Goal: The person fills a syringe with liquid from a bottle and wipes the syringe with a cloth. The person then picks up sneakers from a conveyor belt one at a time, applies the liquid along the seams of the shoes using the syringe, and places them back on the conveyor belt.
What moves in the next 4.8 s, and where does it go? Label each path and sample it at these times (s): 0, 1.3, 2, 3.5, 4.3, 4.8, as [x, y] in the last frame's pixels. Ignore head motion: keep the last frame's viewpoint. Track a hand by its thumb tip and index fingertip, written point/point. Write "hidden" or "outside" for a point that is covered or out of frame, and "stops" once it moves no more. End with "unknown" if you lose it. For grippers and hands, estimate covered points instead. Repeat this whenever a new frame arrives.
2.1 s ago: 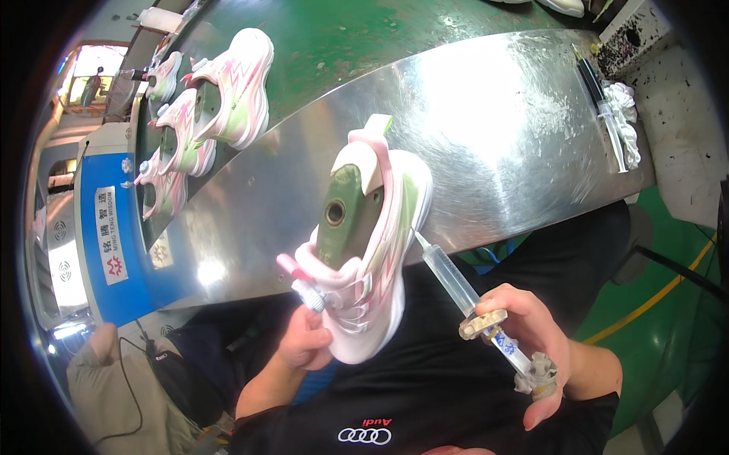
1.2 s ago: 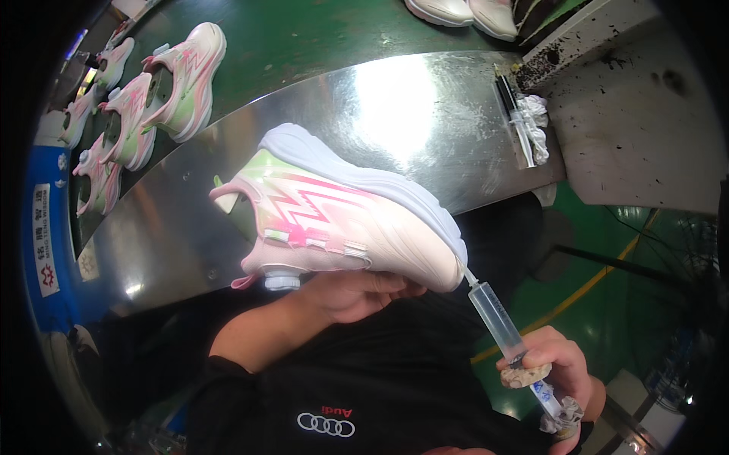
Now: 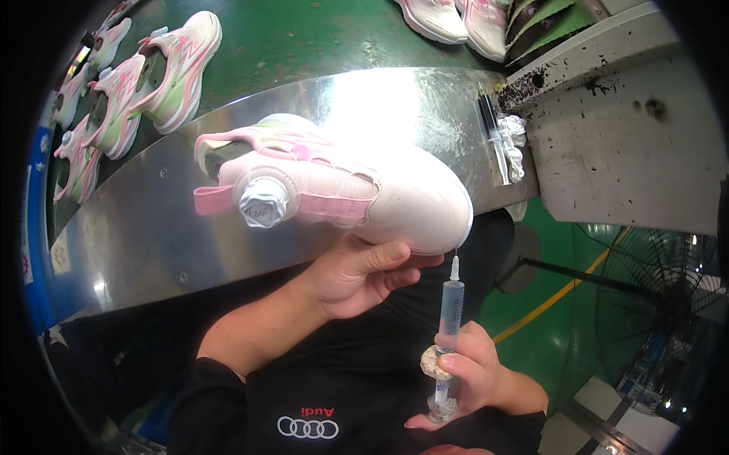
clear syringe with wrapped grips: [448, 336] [447, 161] [440, 159] [463, 177] [481, 197] [433, 259]
pink and white sneaker: [336, 188] [407, 10] stops
pink and white sneaker: [177, 71] [177, 71] [207, 54] [299, 143] [236, 190] [190, 233]
left hand: [400, 246]/[422, 222] [373, 91]/[382, 93] [196, 80]/[186, 68] [243, 82]/[245, 108] [234, 168]/[233, 86] [252, 240]/[244, 122]
right hand: [409, 417]/[441, 359] [399, 221]/[453, 153] [391, 214]/[443, 152] [468, 236]/[465, 156] [626, 344]/[510, 165] [639, 394]/[473, 243]

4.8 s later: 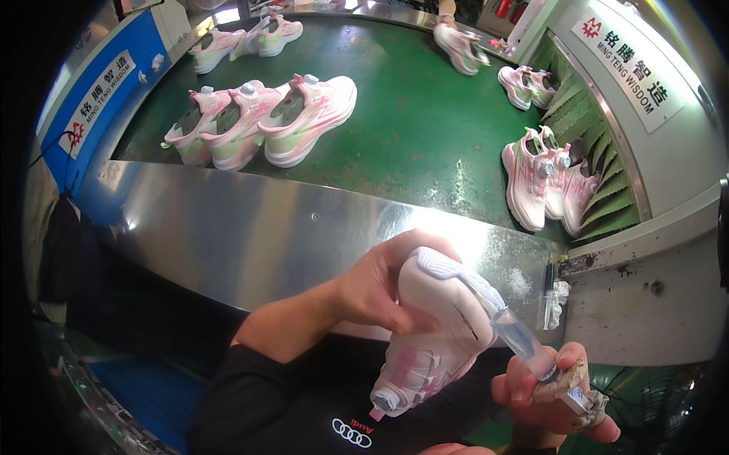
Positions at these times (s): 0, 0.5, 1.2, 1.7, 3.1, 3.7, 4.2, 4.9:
clear syringe with wrapped grips: [544, 366] [540, 365] [533, 366] [510, 368] [486, 403] [479, 387] [462, 383] [469, 403]
pink and white sneaker: [435, 328] [432, 329] [439, 311] [424, 293] [397, 288] [384, 298] [350, 308] [425, 330]
left hand: [423, 334]/[453, 260] [425, 337]/[452, 262] [418, 298]/[430, 218] [393, 243]/[413, 207] [383, 191]/[406, 197] [351, 241]/[357, 236] [274, 295]/[285, 283] [363, 400]/[383, 361]
right hand: [611, 420]/[566, 361] [617, 416]/[565, 349] [595, 432]/[548, 357] [569, 434]/[518, 361] outside/[491, 396] [505, 452]/[480, 382] [474, 454]/[465, 378] outside/[471, 399]

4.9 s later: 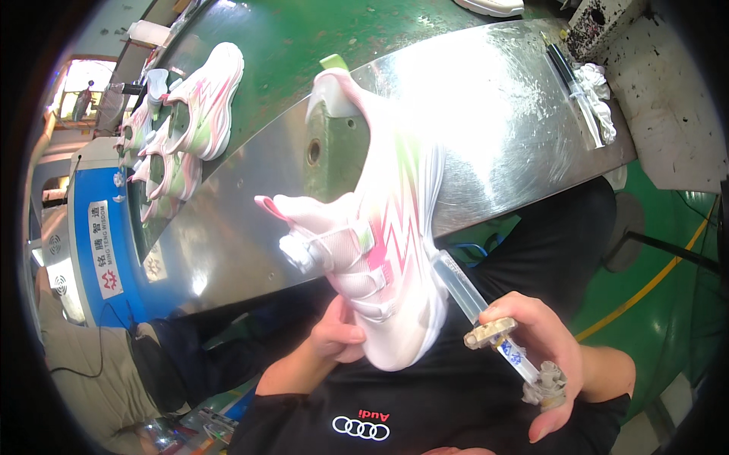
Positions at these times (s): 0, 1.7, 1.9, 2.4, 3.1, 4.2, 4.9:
clear syringe with wrapped grips: [483, 321] [564, 368] [551, 355] [546, 349] [542, 149] [518, 134] [535, 147]
pink and white sneaker: [376, 227] [449, 173] [449, 168] [447, 154] [374, 199] outside outside
pink and white sneaker: [207, 102] [207, 102] [207, 102] [207, 102] [207, 102] [222, 84] [314, 154]
left hand: [361, 338]/[389, 276] [514, 251]/[536, 219] [511, 249]/[539, 212] [508, 237]/[539, 207] [347, 307]/[375, 231] [222, 103]/[203, 94] [244, 163]/[240, 140]
right hand: [527, 449]/[486, 312] [501, 445]/[550, 393] [492, 422]/[536, 381] [490, 406]/[531, 371] [504, 214]/[540, 134] [482, 201]/[514, 126] [525, 233]/[540, 124]

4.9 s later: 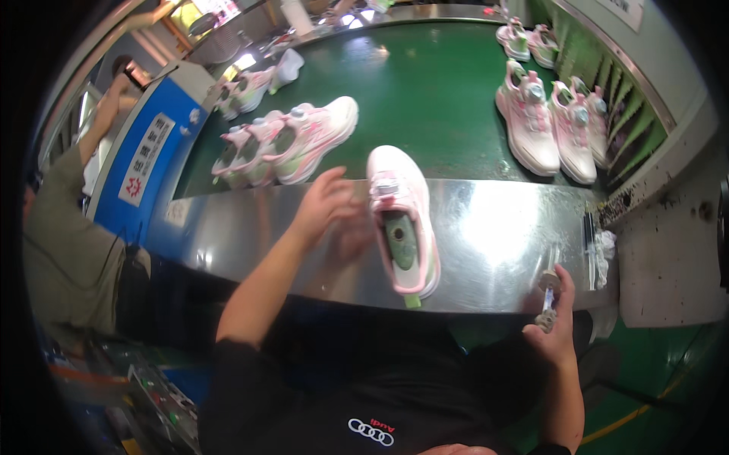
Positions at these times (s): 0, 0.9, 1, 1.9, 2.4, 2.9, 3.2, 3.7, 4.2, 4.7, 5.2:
clear syringe with wrapped grips: [550, 282] [556, 301] [542, 307] [509, 310] [518, 311] [503, 318] [497, 339] [499, 358] [492, 350] [471, 331] [463, 344]
pink and white sneaker: [402, 222] [429, 260] [427, 268] [433, 283] [417, 259] [403, 245] [404, 241] [397, 247] [376, 257] [366, 265] [383, 283]
left hand: [353, 197]/[351, 176] [396, 231]/[397, 166] [393, 251]/[400, 178] [393, 278]/[403, 193] [382, 235]/[387, 165] [362, 184]/[396, 165] [356, 167]/[397, 163] [358, 151]/[391, 152] [343, 172]/[371, 180] [301, 260]/[317, 242] [333, 341]/[358, 312]
right hand: [524, 333]/[559, 268] [636, 413]/[575, 282] [641, 413]/[562, 288] [625, 419]/[526, 293] [606, 417]/[531, 296] [574, 405]/[511, 305] [557, 420]/[502, 330] [546, 433]/[505, 351] [529, 430]/[499, 342] [483, 418]/[473, 326] [469, 438]/[466, 336]

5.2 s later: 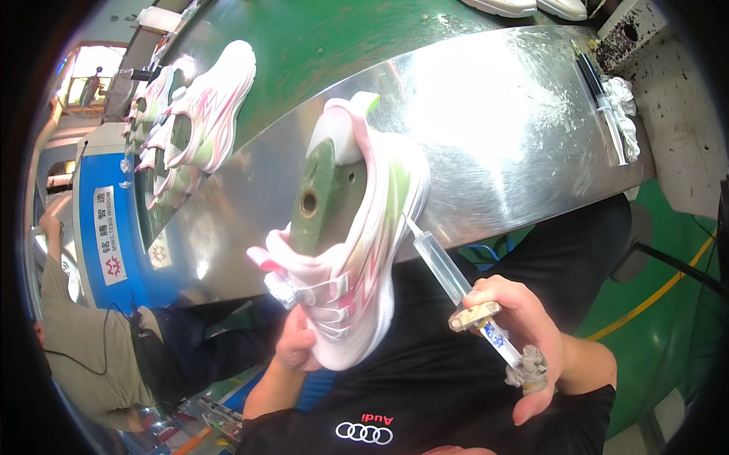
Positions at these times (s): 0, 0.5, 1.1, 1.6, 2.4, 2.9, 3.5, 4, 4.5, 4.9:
clear syringe with wrapped grips: [467, 304] [524, 382] [588, 406] [565, 393] [537, 371] [597, 256] [545, 144] [533, 151] [528, 144] [549, 154]
pink and white sneaker: [347, 233] [377, 237] [429, 210] [436, 190] [440, 175] [390, 223] outside stops
pink and white sneaker: [214, 108] [214, 108] [214, 108] [214, 108] [214, 108] [214, 108] [214, 108] [214, 108] [234, 89] [288, 148]
left hand: [315, 337]/[338, 277] [397, 340]/[435, 281] [485, 297]/[505, 256] [489, 272]/[513, 228] [500, 267]/[535, 233] [401, 341]/[442, 280] [402, 75]/[412, 64] [198, 150]/[189, 143] [212, 118]/[206, 112] [290, 227]/[240, 182]
right hand: [504, 427]/[466, 294] outside/[515, 382] outside/[590, 421] outside/[548, 419] [482, 420]/[518, 389] [528, 322]/[601, 257] [503, 219]/[546, 135] [497, 209]/[534, 132] [488, 203]/[523, 124] [512, 208]/[546, 133]

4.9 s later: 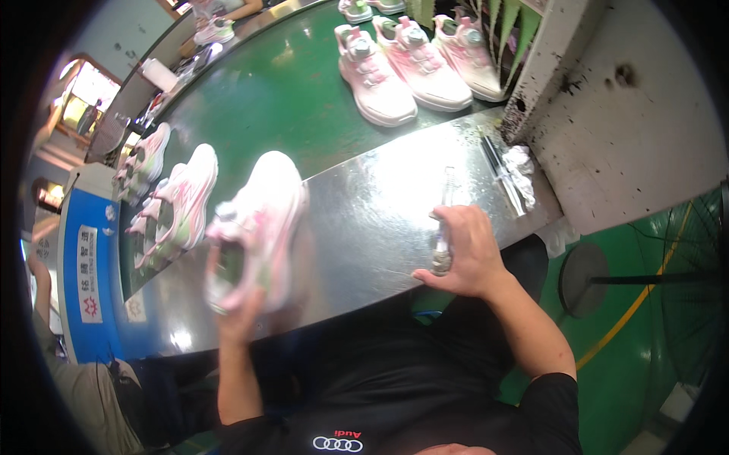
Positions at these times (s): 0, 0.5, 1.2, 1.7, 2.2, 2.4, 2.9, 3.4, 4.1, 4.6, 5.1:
clear syringe with wrapped grips: [443, 225] [452, 226] [428, 231] [342, 293] [306, 313] [317, 312] [381, 299] [399, 302] [436, 342] [439, 341] [410, 328]
pink and white sneaker: [256, 233] [283, 241] [288, 262] [279, 293] [280, 298] [276, 297] [270, 279] [278, 266] [299, 263] [303, 266] [297, 277]
left hand: [258, 293]/[220, 256] [232, 194]/[242, 195] [251, 225]/[249, 185] [268, 296]/[247, 223] [276, 308]/[245, 233] [270, 305]/[244, 231] [249, 272]/[238, 205] [232, 235]/[244, 192] [228, 204]/[260, 187] [237, 204]/[274, 193] [228, 288]/[238, 257]
right hand: [421, 270]/[437, 210] [445, 288]/[460, 206] [533, 345]/[441, 200] [522, 402]/[323, 278] outside/[292, 287] outside/[305, 299] [522, 414]/[376, 280] [508, 381]/[403, 286] [511, 407]/[441, 333] [510, 409]/[438, 334] [456, 411]/[407, 327]

